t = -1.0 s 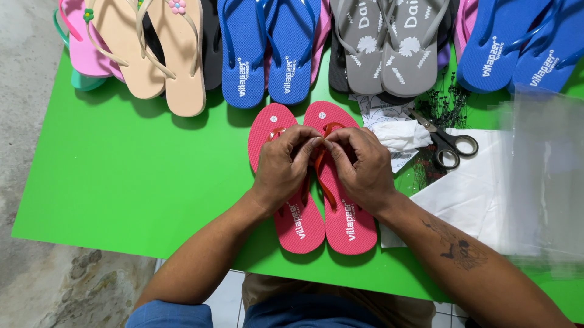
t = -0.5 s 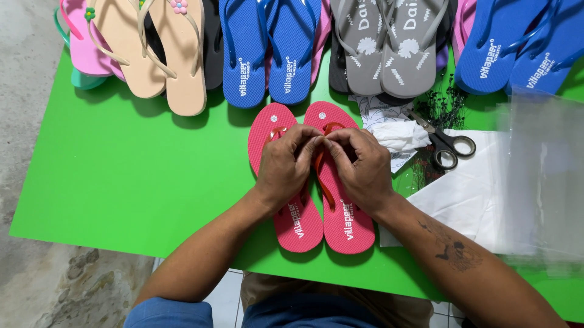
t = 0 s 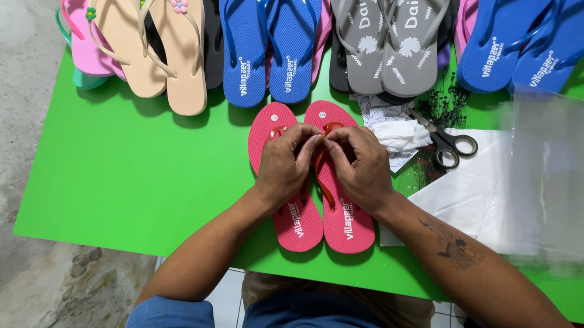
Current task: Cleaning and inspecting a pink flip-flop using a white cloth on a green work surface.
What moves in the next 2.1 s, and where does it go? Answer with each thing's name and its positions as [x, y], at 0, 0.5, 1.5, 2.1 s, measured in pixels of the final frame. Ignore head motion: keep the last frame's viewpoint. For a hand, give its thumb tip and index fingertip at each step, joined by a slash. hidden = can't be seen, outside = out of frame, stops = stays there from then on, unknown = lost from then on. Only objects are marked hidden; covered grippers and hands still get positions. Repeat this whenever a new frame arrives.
pink flip-flop with red strap: [286, 179] [285, 180] [278, 189] [281, 85]
pink flip-flop with red strap: [339, 178] [337, 178] [340, 176] [343, 78]
left hand: [320, 135]/[323, 133] [302, 135]/[287, 112] [276, 115]/[269, 115] [326, 172]/[299, 95]
right hand: [327, 138]/[327, 137] [326, 140]/[333, 145] [308, 168]/[325, 174] [316, 76]/[337, 61]

